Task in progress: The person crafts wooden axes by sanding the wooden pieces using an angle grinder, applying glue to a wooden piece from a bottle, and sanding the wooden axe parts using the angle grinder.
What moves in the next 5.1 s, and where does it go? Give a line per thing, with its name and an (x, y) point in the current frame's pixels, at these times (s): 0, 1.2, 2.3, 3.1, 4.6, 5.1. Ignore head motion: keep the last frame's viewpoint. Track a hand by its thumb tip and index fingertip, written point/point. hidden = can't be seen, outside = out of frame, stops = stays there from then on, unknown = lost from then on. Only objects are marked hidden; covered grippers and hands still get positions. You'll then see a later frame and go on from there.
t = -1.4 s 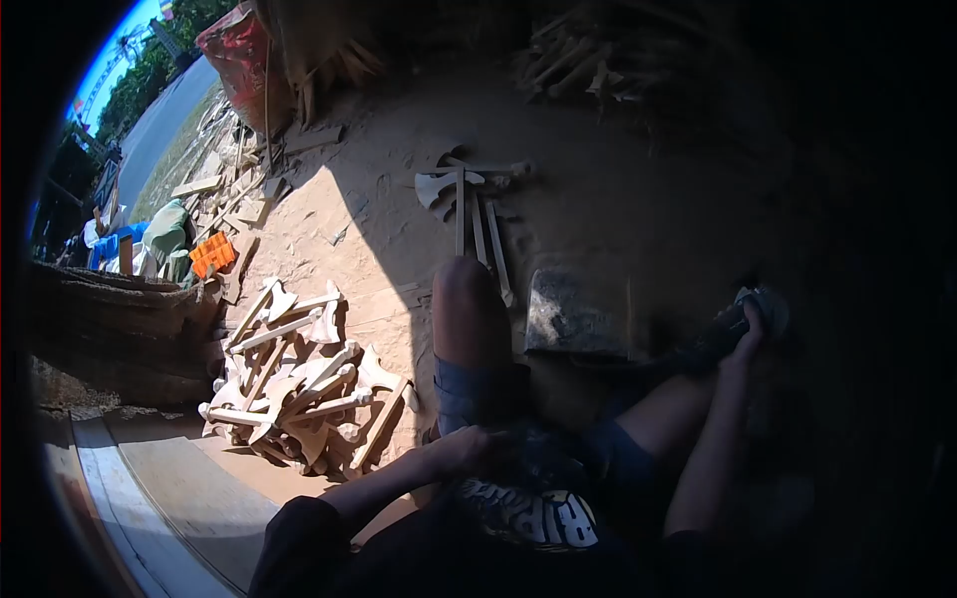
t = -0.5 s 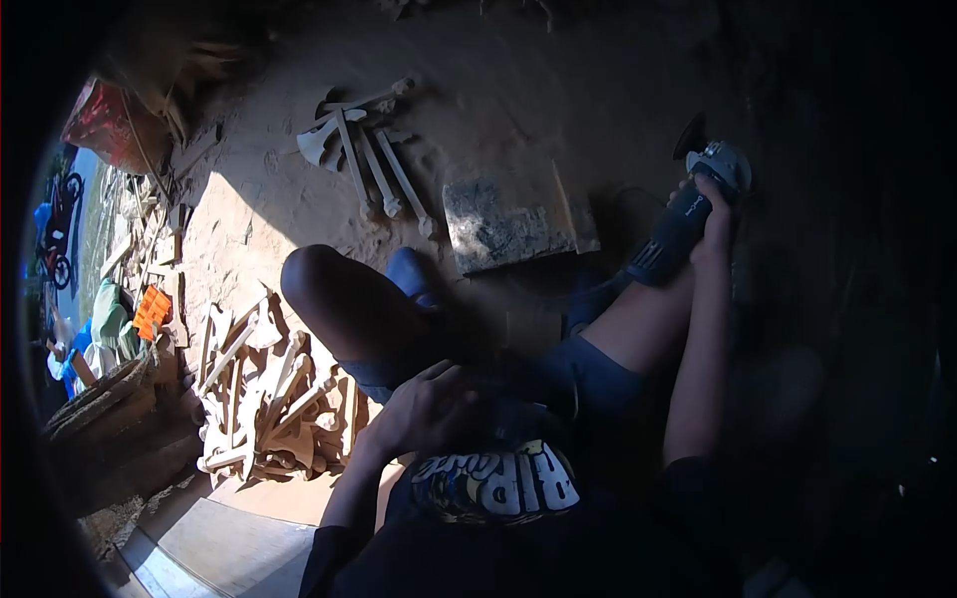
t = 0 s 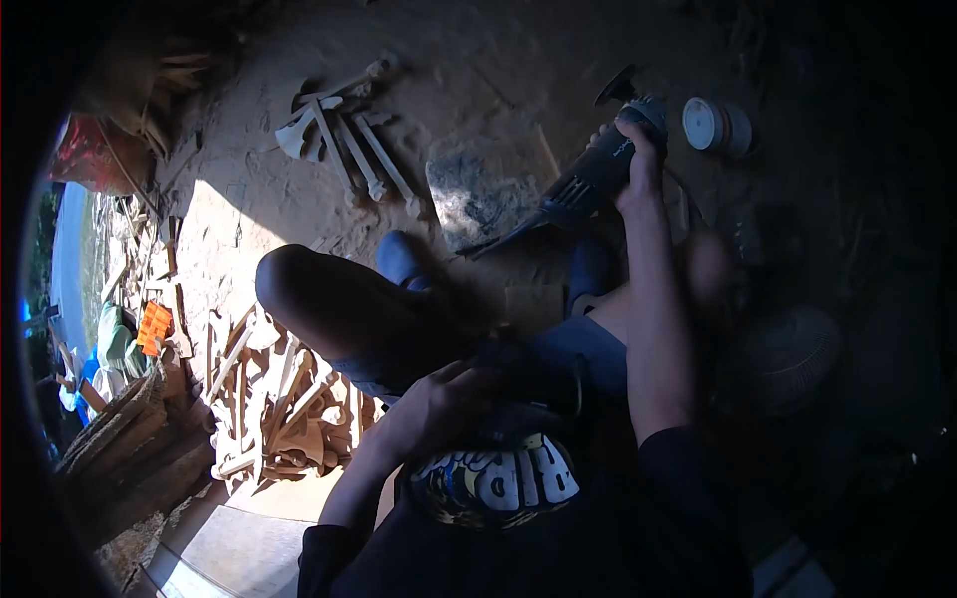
angle grinder with sanding disc: (606, 161) (524, 202) (533, 205) stops
left hand: (486, 405)/(502, 378) (477, 387)/(482, 377) (487, 386)/(495, 381) (435, 436)/(453, 414) (414, 440)/(415, 433) (403, 278)/(408, 256)
right hand: (619, 121)/(616, 121) (521, 184)/(533, 187) (511, 397)/(507, 372) (566, 421)/(560, 423) (513, 429)/(477, 372) (614, 286)/(602, 246)

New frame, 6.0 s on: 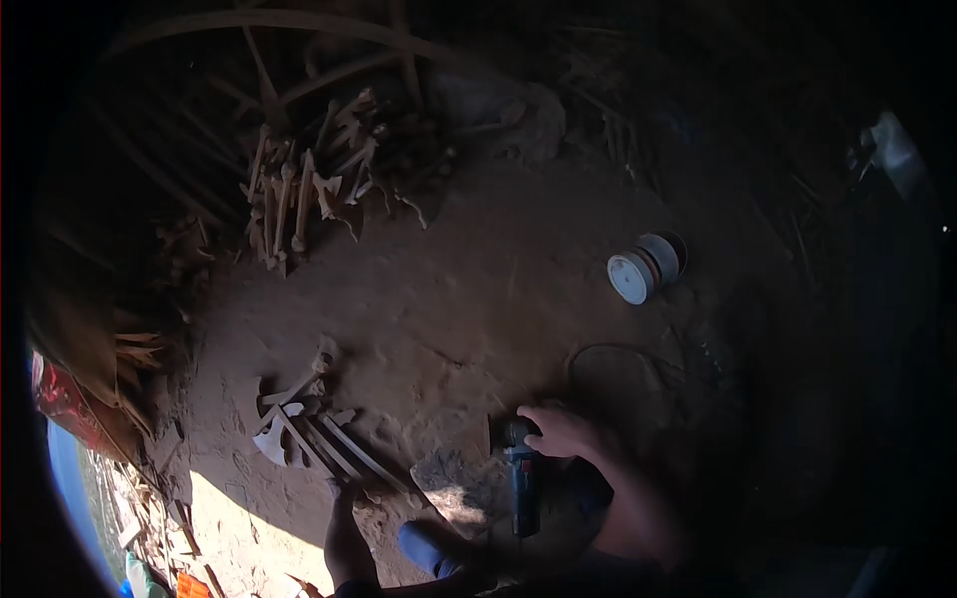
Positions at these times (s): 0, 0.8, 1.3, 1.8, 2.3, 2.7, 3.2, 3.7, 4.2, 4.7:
angle grinder with sanding disc: (522, 474) (522, 474) (524, 485) (596, 463) (558, 490) (502, 523) (493, 511) (498, 510) (495, 514) (492, 516)
wooden axe with knobbed handle: (304, 447) (221, 458) (392, 527) (435, 536) (436, 516) (420, 512) (417, 515) stops
left hand: (352, 473)/(340, 473) (219, 442)/(229, 453) (413, 522)/(404, 513) (460, 519)/(452, 519) (454, 503)/(446, 501) stops
right hand: (526, 440)/(520, 413) (556, 485)/(573, 471) (511, 487)/(521, 472) (606, 457)/(583, 440) (539, 481)/(540, 455) (490, 545)/(498, 497) (482, 529)/(492, 487) (484, 531)/(497, 480) (488, 536)/(498, 482) (489, 535)/(501, 474)

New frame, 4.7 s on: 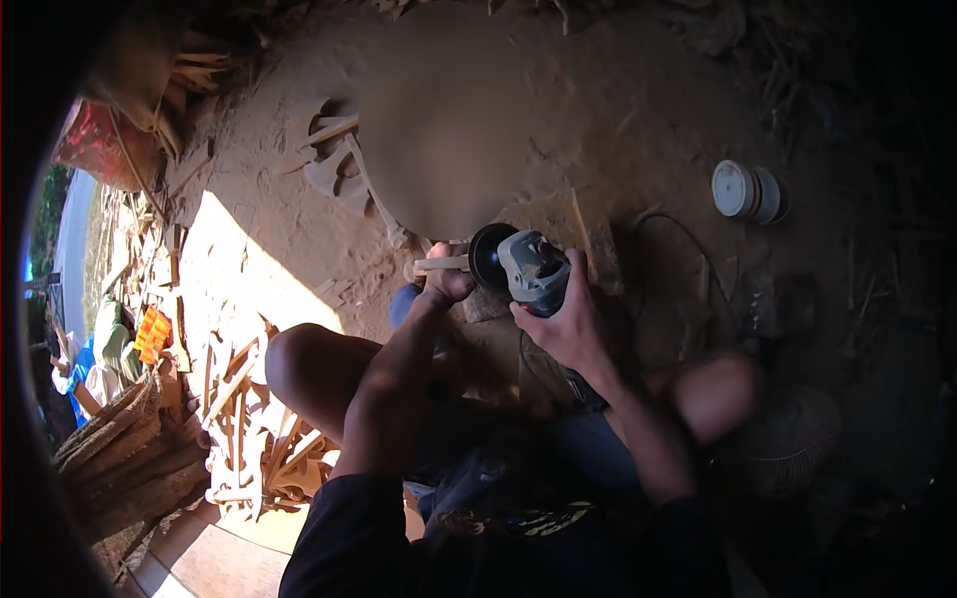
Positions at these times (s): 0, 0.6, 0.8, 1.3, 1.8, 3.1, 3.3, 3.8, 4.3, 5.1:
angle grinder with sanding disc: (540, 286) (554, 282) (543, 285) (541, 281) (553, 283) (596, 291) (601, 290) (624, 286) (754, 212) (707, 360)
wooden axe with knobbed handle: (449, 263) (453, 261) (452, 260) (450, 259) (456, 261) (424, 276) (425, 275) (428, 273) (413, 115) (424, 324)
left hand: (488, 268)/(480, 262) (486, 268)/(476, 260) (488, 262)/(478, 257) (486, 264)/(479, 257) (487, 268)/(479, 259) (470, 270)/(466, 268) (469, 271)/(465, 269) (473, 259)/(469, 263) (435, 131)/(417, 88) (432, 258)/(450, 244)
right hand: (525, 307)/(572, 245) (528, 302)/(574, 253) (522, 309)/(566, 253) (520, 305)/(564, 249) (530, 305)/(576, 253) (576, 307)/(618, 239) (579, 304)/(624, 238) (601, 300)/(652, 235) (744, 183)/(789, 152) (739, 309)/(779, 273)

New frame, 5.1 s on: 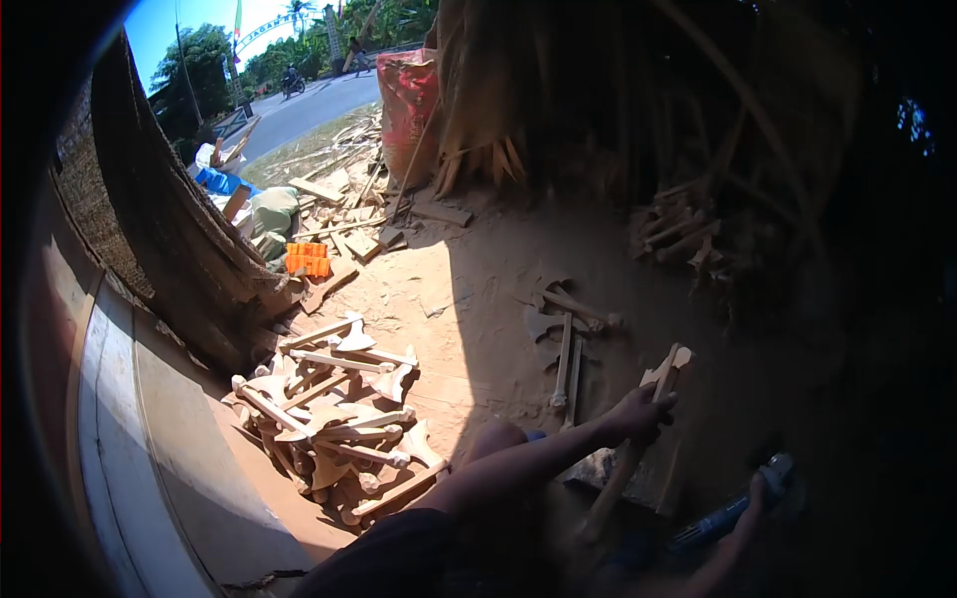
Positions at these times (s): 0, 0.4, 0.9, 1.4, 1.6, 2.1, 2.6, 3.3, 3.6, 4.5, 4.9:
angle grinder with sanding disc: (737, 510) (745, 489) (675, 484) (660, 484) (657, 488) (664, 472) (687, 494) (766, 471) (781, 452) (790, 489) (788, 490)
wooden axe with knobbed handle: (639, 426) (615, 472) (607, 478) (609, 478) (607, 480) (605, 480) (611, 472) (673, 372) (643, 429) (639, 446) (629, 456)
left hand: (677, 396)/(669, 401) (630, 475)/(628, 467) (617, 487)/(612, 489) (619, 487)/(614, 490) (618, 489)/(614, 489) (615, 491)/(611, 488) (614, 492)/(612, 477) (672, 384)/(677, 380) (645, 434)/(638, 431) (619, 471)/(618, 465) (638, 454)/(627, 455)
right hand: (762, 478)/(785, 479) (741, 473)/(782, 459) (656, 488)/(691, 462) (643, 486)/(677, 461) (641, 490)/(674, 463) (649, 474)/(682, 451) (672, 493)/(706, 471) (761, 463)/(796, 448) (780, 436)/(812, 422) (790, 475)/(818, 469) (785, 478)/(815, 469)

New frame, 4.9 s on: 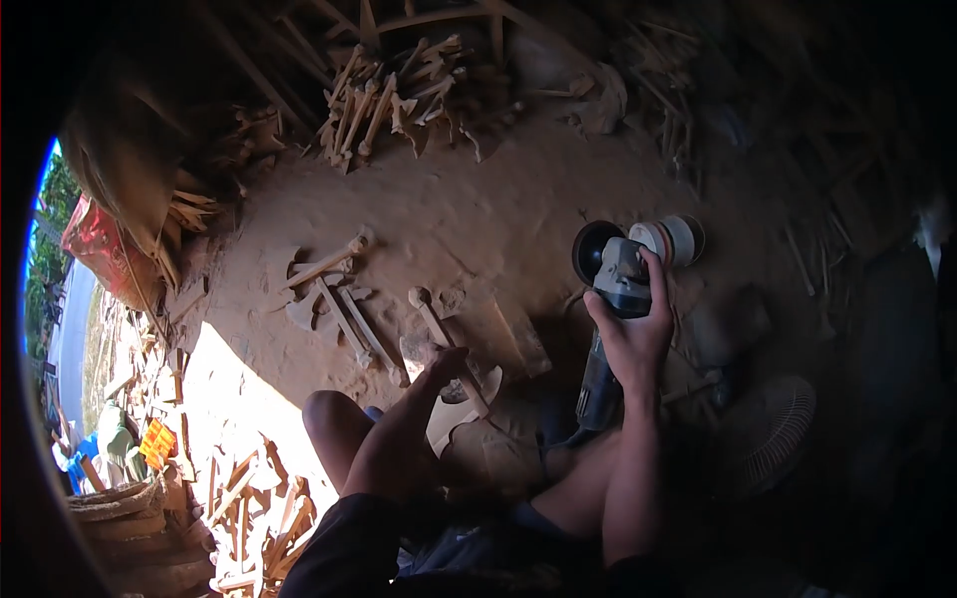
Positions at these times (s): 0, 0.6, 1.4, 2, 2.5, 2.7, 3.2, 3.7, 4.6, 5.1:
angle grinder with sanding disc: (618, 303) (505, 350) (459, 387) (448, 373) (470, 396) (507, 381) (474, 387) (464, 376) (598, 352) (671, 350)
wooden axe with knobbed handle: (453, 359) (329, 280) (383, 315) (381, 309) (377, 316) (383, 311) (393, 306) (390, 301) (440, 350) (466, 312)
left hand: (462, 347)/(455, 355) (341, 254)/(345, 269) (386, 294)/(389, 304) (387, 296)/(390, 304) (383, 297)/(384, 307) (391, 294)/(392, 304) (404, 289)/(402, 301) (400, 292)/(400, 301) (421, 313)/(442, 332) (432, 320)/(436, 289)
right hand: (597, 293)/(642, 248) (485, 363)/(504, 301) (455, 407)/(454, 355) (441, 391)/(441, 339) (464, 414)/(465, 361) (494, 401)/(502, 347) (471, 410)/(470, 354) (453, 400)/(456, 344) (575, 344)/(630, 282) (655, 336)/(713, 296)

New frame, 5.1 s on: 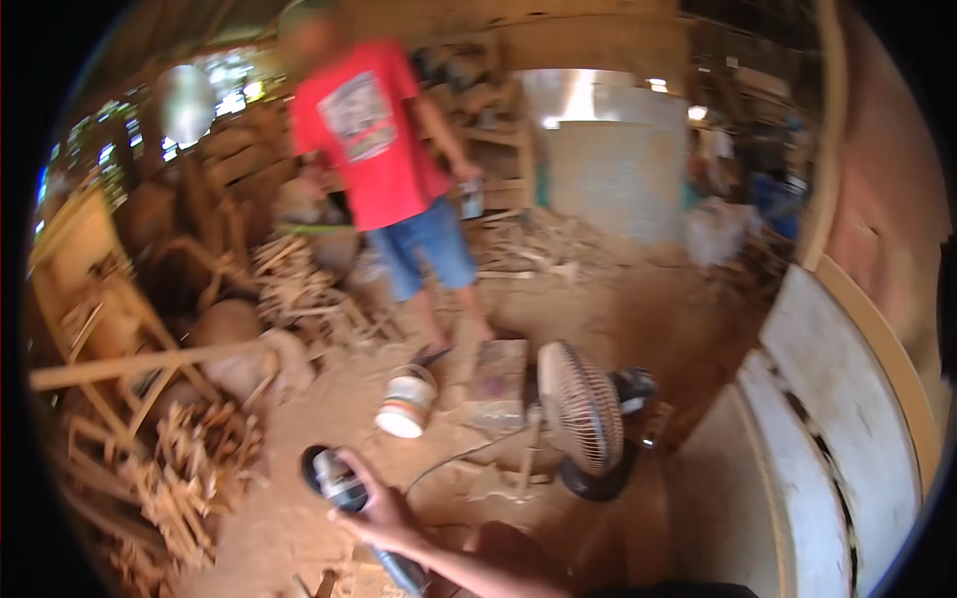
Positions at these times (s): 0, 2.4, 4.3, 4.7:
angle grinder with sanding disc: (359, 505) hidden (353, 524) (372, 562)
wooden axe with knobbed handle: (323, 586) hidden hidden outside

